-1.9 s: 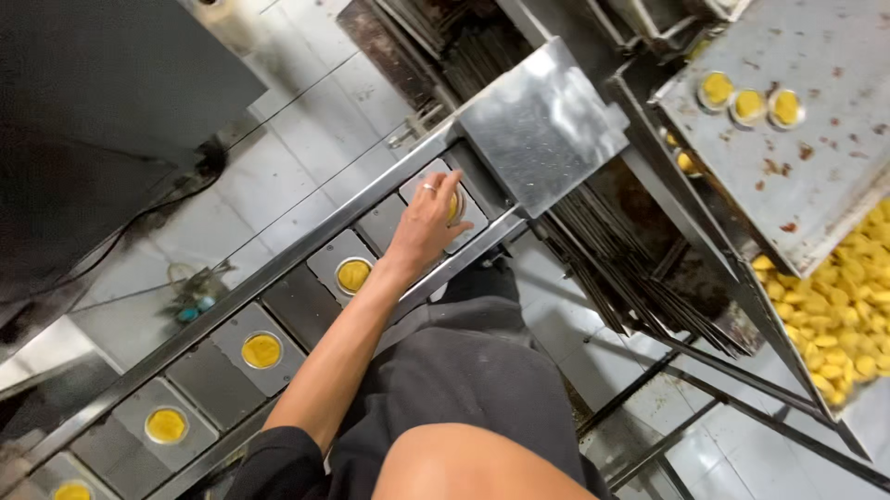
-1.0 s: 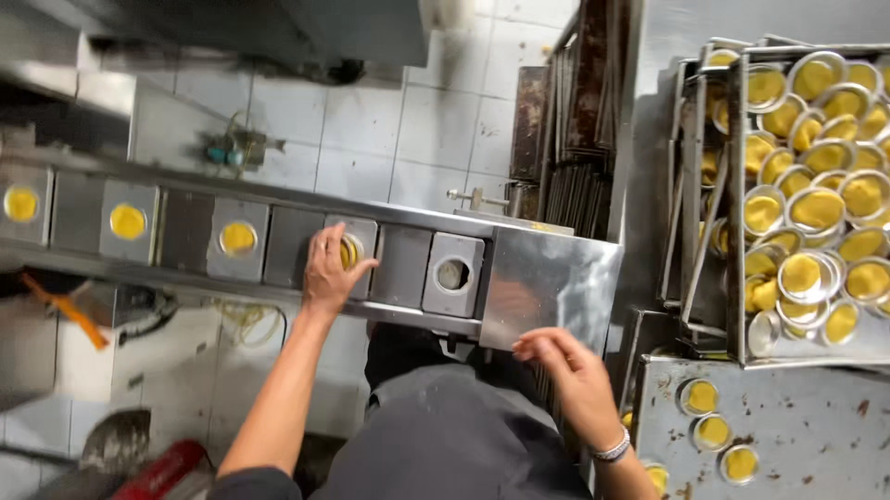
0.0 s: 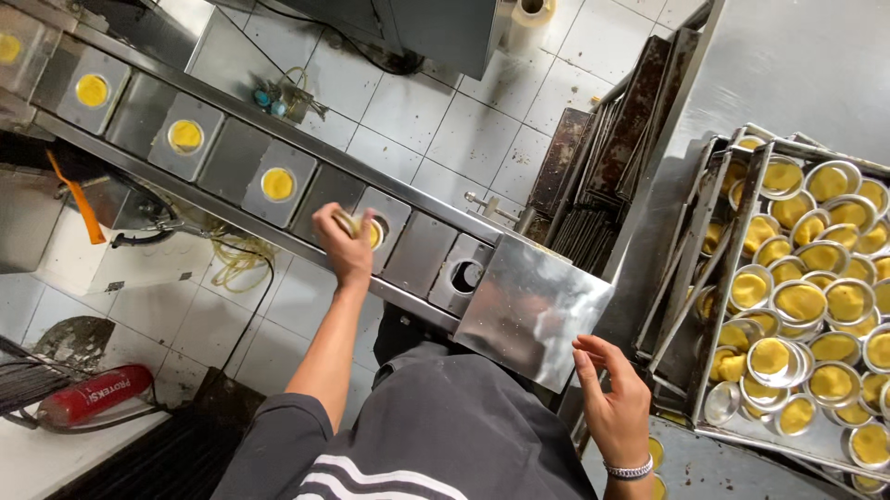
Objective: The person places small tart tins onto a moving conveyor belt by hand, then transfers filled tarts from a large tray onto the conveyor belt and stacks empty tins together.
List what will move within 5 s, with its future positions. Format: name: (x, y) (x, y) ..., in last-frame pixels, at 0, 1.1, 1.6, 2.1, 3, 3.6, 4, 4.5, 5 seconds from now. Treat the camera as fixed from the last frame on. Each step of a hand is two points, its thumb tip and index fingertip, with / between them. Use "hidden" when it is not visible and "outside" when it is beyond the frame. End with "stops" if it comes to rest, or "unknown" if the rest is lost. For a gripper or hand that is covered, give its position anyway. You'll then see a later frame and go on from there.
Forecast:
stack of dough-filled tart tins: (346, 224) (370, 232) (335, 211) (419, 232) hidden hidden hidden hidden hidden
small metal tart tin: (722, 403) (722, 403) (722, 403) (722, 403) (722, 403) (722, 403) (750, 404) (850, 428) (810, 375)
piece of yellow dough: (731, 367) (731, 367) (731, 367) (731, 367) (731, 367) (744, 359) (721, 364) (773, 369) (814, 376)
left hand: (376, 218)/(343, 214) (406, 240)/(373, 220) (352, 204)/(331, 202) (445, 251)/(422, 217) (607, 296)/(614, 262) (725, 368)/(747, 357) (701, 381)/(727, 363) (778, 393)/(779, 359) (824, 388)/(812, 354)
right hand: (581, 362)/(580, 348) (608, 364)/(609, 350) (628, 378)/(627, 363) (702, 424)/(704, 409) (814, 416)/(842, 403) (728, 393)/(728, 386) (736, 415)/(744, 406) (846, 441)/(855, 443) (841, 402)/(802, 377)

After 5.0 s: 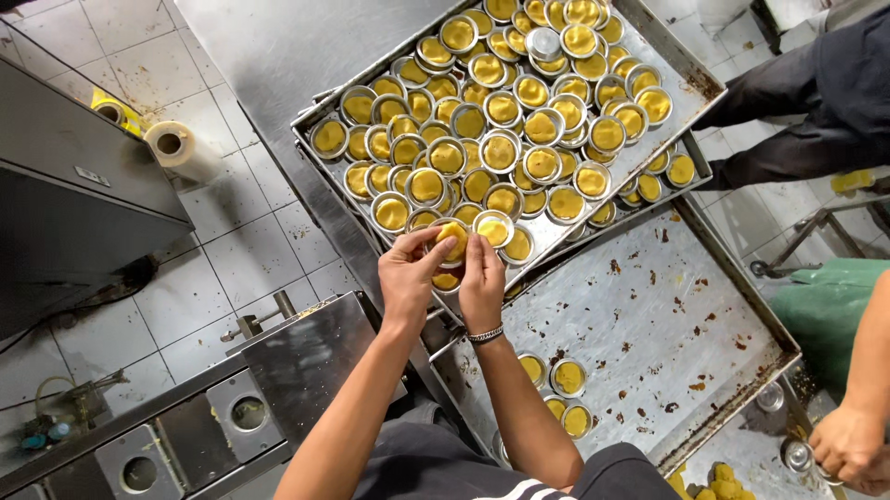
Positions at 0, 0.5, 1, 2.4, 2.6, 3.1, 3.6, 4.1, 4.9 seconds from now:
small metal tart tin: (448, 243) (442, 251) (265, 328) hidden hidden hidden hidden hidden hidden
piece of yellow dough: (451, 240) (439, 248) (264, 331) hidden hidden hidden hidden hidden hidden
stack of dough-filled tart tins: hidden hidden hidden hidden hidden (423, 192) (434, 161) (441, 155) (475, 118)
tall stack of dough-filled tart tins: hidden hidden hidden hidden hidden (473, 226) (507, 166) (504, 115) (520, 67)
left hand: (455, 244)/(439, 228) (443, 254)/(436, 237) (262, 351)/(254, 331) (240, 406)/(186, 401) (330, 344)/(294, 320) (452, 213)/(441, 168) (451, 196)/(446, 139) (456, 188)/(458, 142) (488, 146)/(495, 111)
right hand: (472, 241)/(454, 244) (460, 237)/(450, 250) (469, 289)/(456, 265) (471, 272)/(467, 230) (475, 279)/(474, 245) (485, 260)/(472, 221) (508, 199)/(489, 157) (510, 148)/(499, 104) (517, 106)/(508, 55)

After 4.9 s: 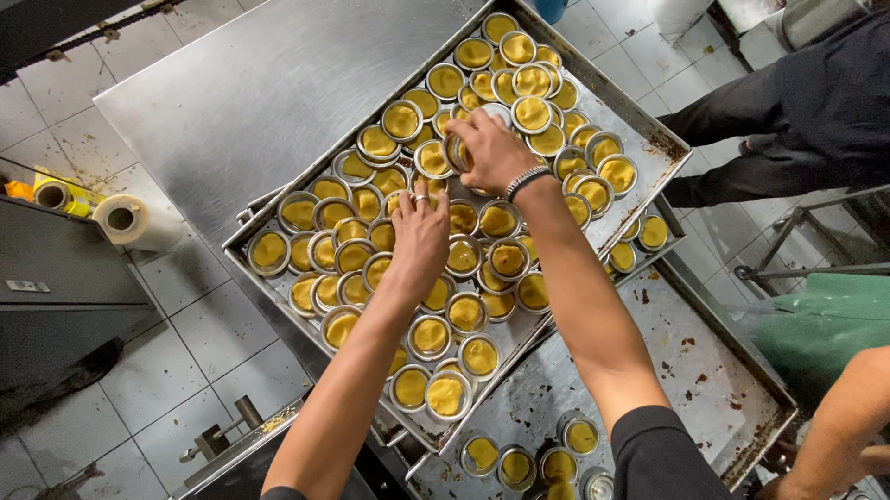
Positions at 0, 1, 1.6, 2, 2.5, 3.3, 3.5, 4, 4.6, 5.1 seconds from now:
stack of dough-filled tart tins: (421, 211) (290, 224) (375, 134) (372, 147) (349, 167) (382, 281) (418, 302) (414, 301) (451, 267) (476, 237)
tall stack of dough-filled tart tins: (464, 150) (396, 122) (464, 192) (537, 314) (500, 219) (498, 218) (509, 268) (520, 261) (558, 247) (555, 244)
left hand: (439, 240)/(442, 202) (273, 207)/(289, 195) (391, 175)/(391, 127) (393, 175)/(384, 154) (368, 194)/(356, 150) (401, 296)/(395, 257) (428, 339)/(452, 300) (407, 341)/(438, 297) (472, 301)/(467, 260) (503, 281)/(486, 234)
right hand: (466, 190)/(450, 138) (398, 160)/(392, 109) (478, 167)/(449, 162) (572, 308)/(521, 279) (476, 238)/(498, 203) (484, 255)/(478, 215) (520, 293)/(492, 258) (525, 297)/(511, 247) (554, 266)/(549, 245) (544, 260)/(547, 254)

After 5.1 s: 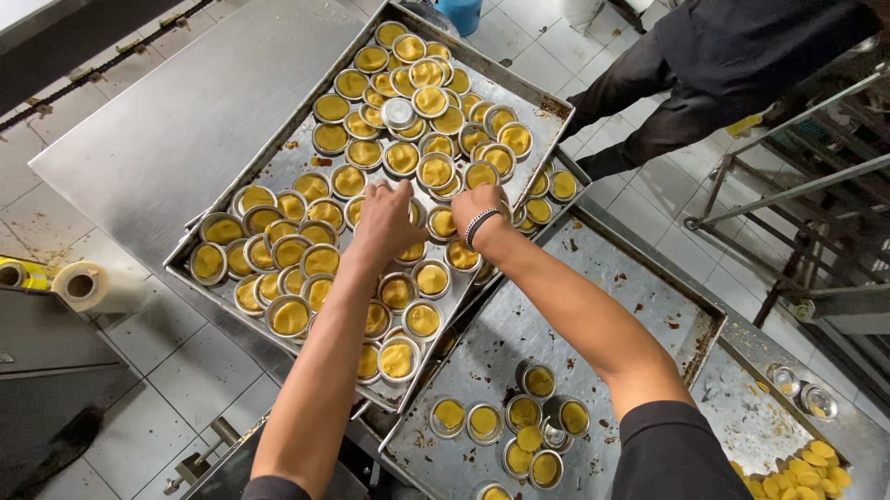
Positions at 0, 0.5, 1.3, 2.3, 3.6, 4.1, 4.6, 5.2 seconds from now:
stack of dough-filled tart tins: (398, 211) (395, 208) (164, 469) outside outside outside outside outside
tall stack of dough-filled tart tins: (476, 208) (472, 212) (431, 218) hidden outside outside outside outside
left hand: (430, 245)/(407, 207) (409, 238)/(416, 206) outside/(166, 426) outside outside outside outside outside
right hand: (469, 224)/(472, 219) (460, 223)/(457, 219) (425, 241)/(431, 217) (267, 418)/(281, 381) outside outside outside outside

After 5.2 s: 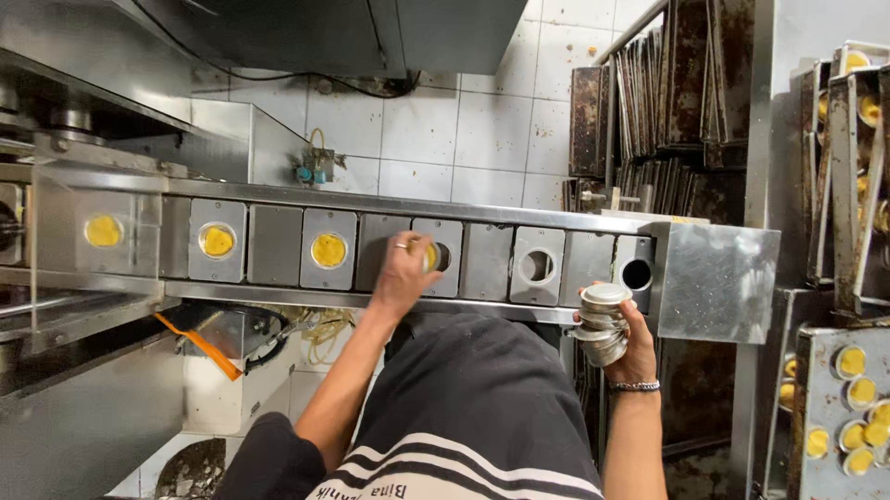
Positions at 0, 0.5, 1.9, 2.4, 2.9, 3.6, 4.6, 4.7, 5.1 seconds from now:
stack of dough-filled tart tins: (424, 257) (380, 260) (372, 248) (441, 259) (377, 257) (379, 281) (330, 253) (324, 256) (385, 260)
tall stack of dough-filled tart tins: (602, 324) (608, 326) (611, 333) (602, 329) (496, 262) (542, 267) (483, 286) (489, 288) (509, 277)
left hand: (439, 280)/(429, 243) (405, 270)/(379, 247) (382, 248)/(371, 225) (468, 277)/(457, 241) (406, 261)/(393, 246) (401, 275)/(389, 259) (360, 266)/(344, 249) (352, 267)/(335, 251) (420, 266)/(393, 247)
right hand: (631, 309)/(597, 292) (634, 310)/(603, 297) (637, 315)/(605, 302) (618, 314)/(600, 299) (490, 293)/(501, 254) (522, 290)/(552, 264) (453, 301)/(469, 271) (459, 303)/(476, 272) (479, 288)/(502, 262)

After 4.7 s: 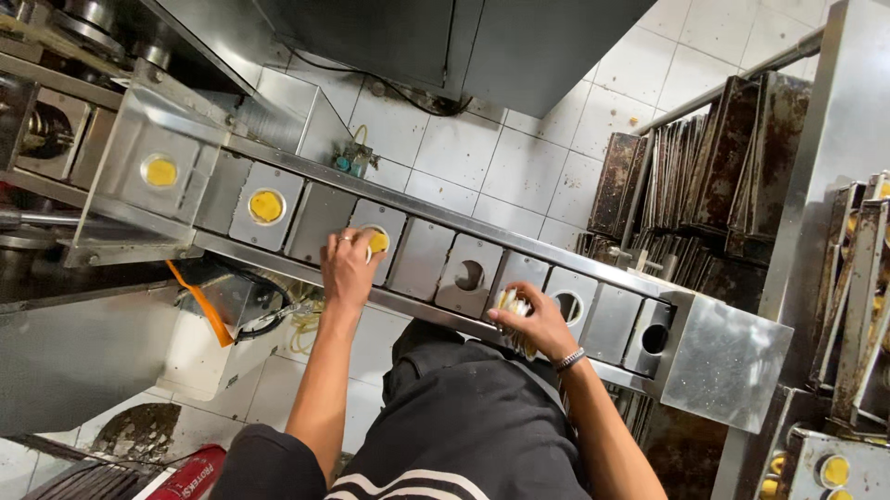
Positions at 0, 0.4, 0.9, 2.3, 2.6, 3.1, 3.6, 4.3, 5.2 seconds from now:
stack of dough-filled tart tins: (360, 244) (417, 263) (401, 242) hidden hidden hidden hidden hidden hidden
tall stack of dough-filled tart tins: (516, 314) (537, 308) (499, 282) (514, 293) (547, 298) (619, 317) (566, 302) (613, 317) (629, 332)
left hand: (384, 261)/(372, 243) (449, 277)/(429, 252) (424, 248)/(399, 220) (475, 300)/(470, 275) (462, 287)/(449, 259) (446, 285)/(434, 267) (452, 278)/(443, 264) (442, 279)/(435, 262) (424, 277)/(424, 263)
right hand: (487, 321)/(504, 296) (507, 312)/(531, 292) (487, 310)/(500, 272) (495, 312)/(519, 283) (526, 314)/(554, 292) (577, 312)/(620, 312) (535, 315)/(572, 292) (582, 313)/(618, 310) (600, 329)/(638, 317)

